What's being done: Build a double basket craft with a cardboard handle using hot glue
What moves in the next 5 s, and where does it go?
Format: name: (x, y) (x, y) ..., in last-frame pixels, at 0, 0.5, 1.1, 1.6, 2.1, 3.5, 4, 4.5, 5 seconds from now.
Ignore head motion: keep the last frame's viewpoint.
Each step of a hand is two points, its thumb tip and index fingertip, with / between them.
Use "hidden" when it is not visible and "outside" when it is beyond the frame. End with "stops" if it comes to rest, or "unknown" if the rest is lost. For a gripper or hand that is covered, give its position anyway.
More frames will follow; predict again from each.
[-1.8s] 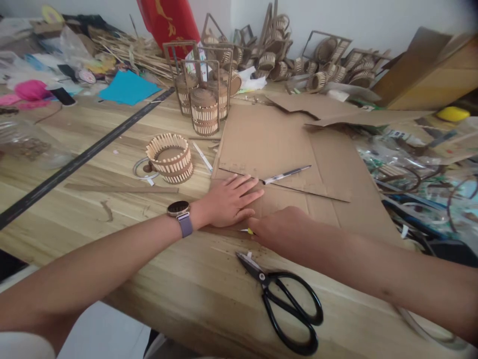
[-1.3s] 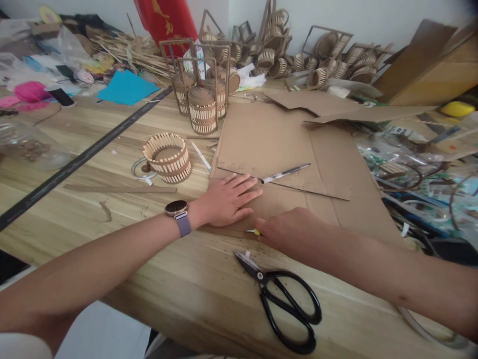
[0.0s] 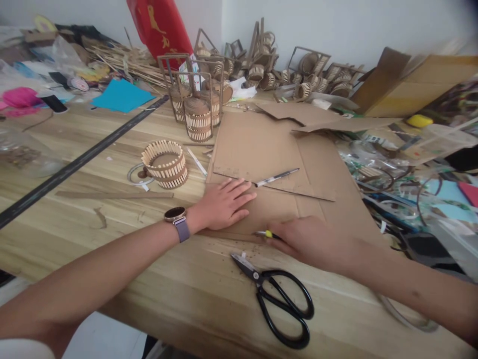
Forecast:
yellow and black utility knife: (273, 235) (247, 233) (263, 235) (310, 237) (233, 230) (228, 230) (239, 233) (288, 235) (233, 231)
left hand: (249, 213)/(254, 195) (249, 211)/(254, 195) (248, 212)/(254, 195) (246, 206)/(252, 195) (240, 203)/(249, 195) (242, 207)/(251, 192) stops
right hand: (272, 237)/(275, 239) (249, 235)/(254, 234) (270, 234)/(269, 237) (298, 240)/(292, 236) (235, 233)/(239, 231) (246, 225)/(240, 230) (250, 230)/(247, 234) (281, 238)/(278, 239) (236, 234)/(239, 231)

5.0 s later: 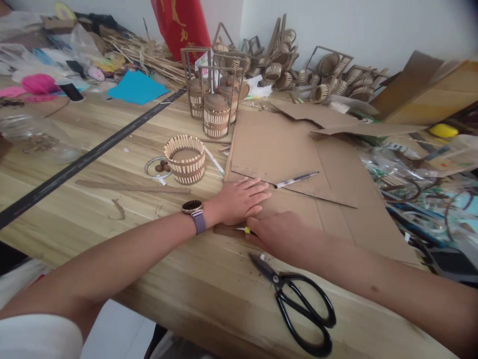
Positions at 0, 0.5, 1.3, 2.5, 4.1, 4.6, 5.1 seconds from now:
yellow and black utility knife: (250, 231) (248, 232) (241, 227) (231, 228) (238, 229) (237, 229) hidden
right hand: (254, 235)/(256, 232) (261, 232)/(254, 228) (241, 230)/(247, 221) (255, 233)/(247, 234) (246, 229)/(248, 230) (251, 229)/(250, 233) unknown

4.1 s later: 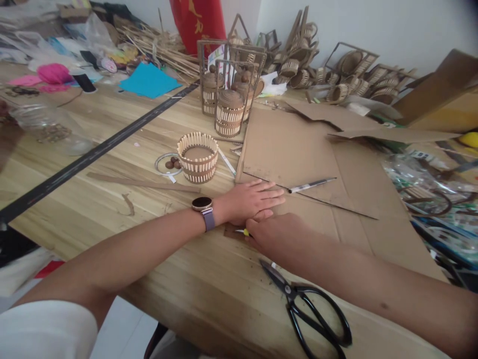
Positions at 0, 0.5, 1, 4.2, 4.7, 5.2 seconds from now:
yellow and black utility knife: (248, 233) (248, 233) hidden (238, 230) (262, 236) (295, 242)

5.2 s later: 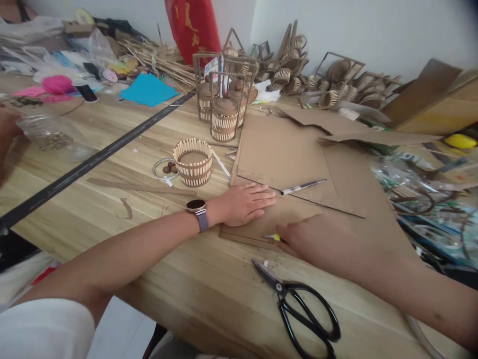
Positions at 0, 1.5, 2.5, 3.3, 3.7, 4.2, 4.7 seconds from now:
yellow and black utility knife: (279, 238) (304, 202) stops
large cardboard sheet: (306, 182) (321, 190) (321, 189) (306, 186) (309, 187) (305, 192) (302, 190)
left hand: (264, 211)/(276, 201) (248, 224)/(263, 210) (268, 220)/(284, 214) (231, 230)/(231, 237) (220, 212)/(219, 212) (220, 224)/(220, 222) (211, 229)/(212, 226)
right hand: (279, 236)/(287, 242) (396, 279)/(363, 256) (365, 260)/(350, 233) (368, 254)/(344, 237) (347, 262)/(343, 243) (352, 276)/(328, 261) (335, 275)/(316, 268)

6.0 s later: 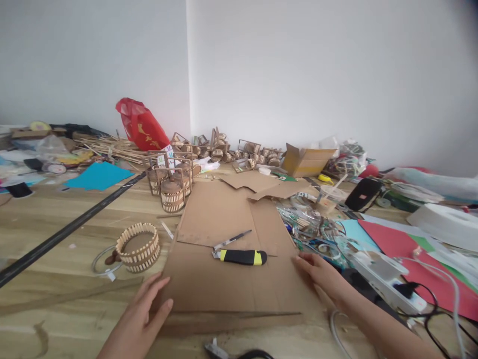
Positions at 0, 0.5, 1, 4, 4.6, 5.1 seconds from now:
large cardboard sheet: (232, 242) (233, 241) (239, 233) (241, 197) stops
long cardboard strip: (224, 327) (224, 327) (224, 327) (224, 327) (221, 327) (228, 258)
left hand: (171, 299)/(171, 281) (167, 278)/(167, 268) (179, 263)/(178, 250) (216, 221)/(217, 220) (169, 326)/(173, 331) (190, 291)/(194, 290)
right hand: (293, 257)/(295, 261) (290, 253)/(291, 255) (294, 248)/(293, 244) (260, 197)/(259, 199) outside (288, 262)/(282, 255)

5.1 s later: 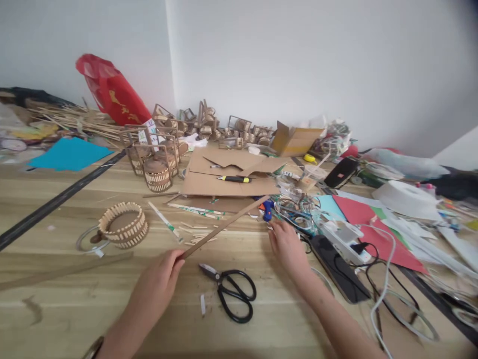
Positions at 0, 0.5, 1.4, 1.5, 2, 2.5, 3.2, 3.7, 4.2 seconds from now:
long cardboard strip: (215, 231) (215, 243) (259, 237) (259, 237) (254, 238) (248, 239) (245, 242) (198, 270) (193, 267)
cardboard strip: (161, 195) (161, 195) (161, 195) (161, 195) (177, 193) (162, 193) (185, 225) (182, 275) (182, 275)
left hand: (180, 261)/(184, 259) (186, 263)/(191, 258) (141, 201)/(146, 207) (151, 194)/(153, 199) (172, 202)/(174, 198) (146, 192)/(149, 187) (141, 263)/(139, 279) (142, 257)/(144, 266) (129, 233)/(94, 216)
right hand: (269, 232)/(264, 226) (268, 216)/(269, 217) (254, 232)/(253, 240) (253, 232)/(252, 241) (250, 233)/(245, 243) (244, 235)/(241, 244) (238, 245)/(233, 249) (209, 252)/(213, 263) (209, 190)/(212, 185)

